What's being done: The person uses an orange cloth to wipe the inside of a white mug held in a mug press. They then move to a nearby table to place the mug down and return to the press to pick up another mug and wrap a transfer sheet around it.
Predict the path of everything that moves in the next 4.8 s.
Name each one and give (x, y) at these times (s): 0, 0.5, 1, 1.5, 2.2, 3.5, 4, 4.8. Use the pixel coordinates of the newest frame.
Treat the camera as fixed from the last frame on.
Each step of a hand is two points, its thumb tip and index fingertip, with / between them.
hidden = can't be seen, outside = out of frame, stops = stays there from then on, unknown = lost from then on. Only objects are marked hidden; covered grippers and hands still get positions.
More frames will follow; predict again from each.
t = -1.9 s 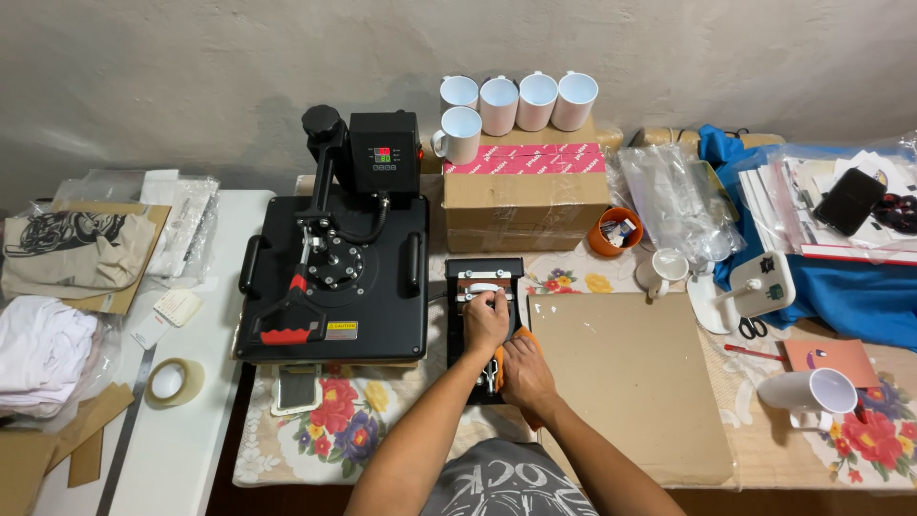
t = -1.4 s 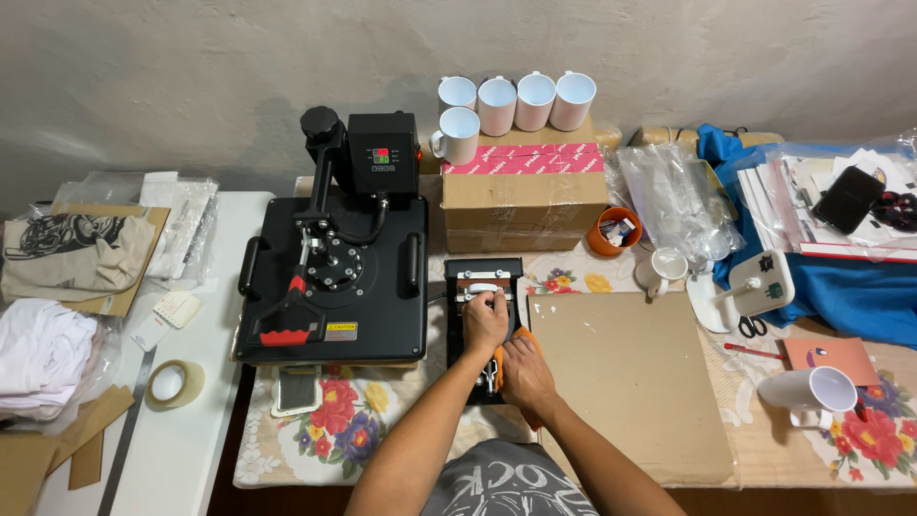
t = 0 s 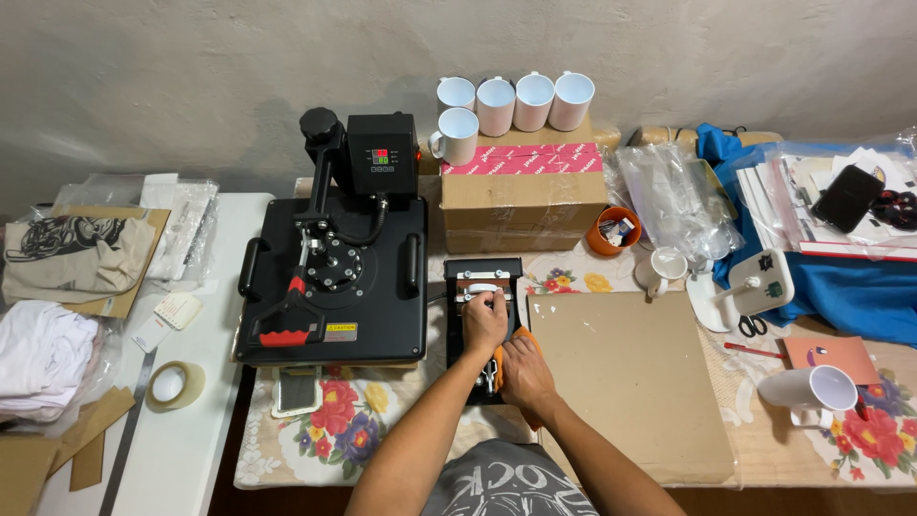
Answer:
right hand: (504, 382)/(502, 360) (503, 380)/(501, 358) (504, 381)/(501, 358) (503, 380)/(502, 359) (505, 380)/(502, 358) (527, 367)/(537, 354) (529, 365)/(538, 349) (525, 374)/(531, 360)

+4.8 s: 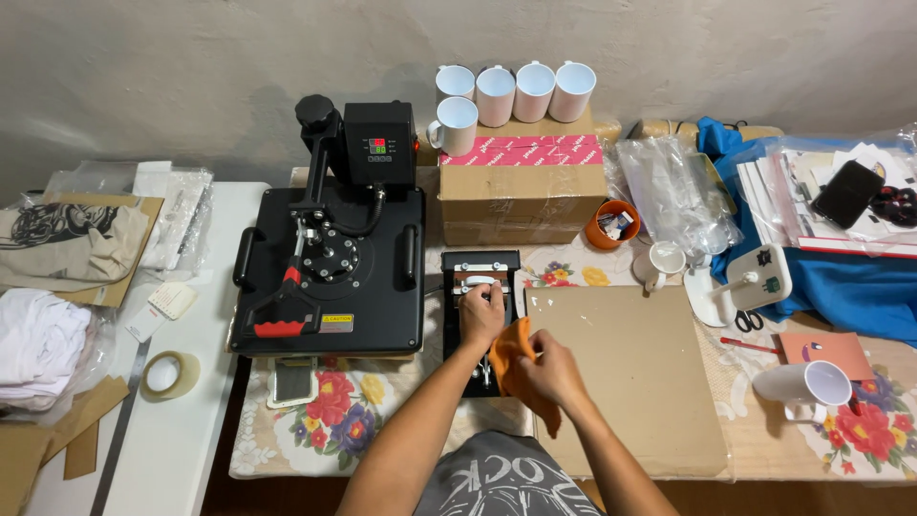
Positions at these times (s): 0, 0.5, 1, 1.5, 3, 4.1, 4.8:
orange cloth: (514, 365) (531, 356) (535, 350) (507, 367) (494, 363) stops
right hand: (519, 365)/(525, 351) (545, 345)/(547, 335) (540, 361)/(545, 347) (512, 355)/(526, 331) (496, 371)/(494, 352) (493, 378)/(493, 348) (492, 378)/(493, 348)

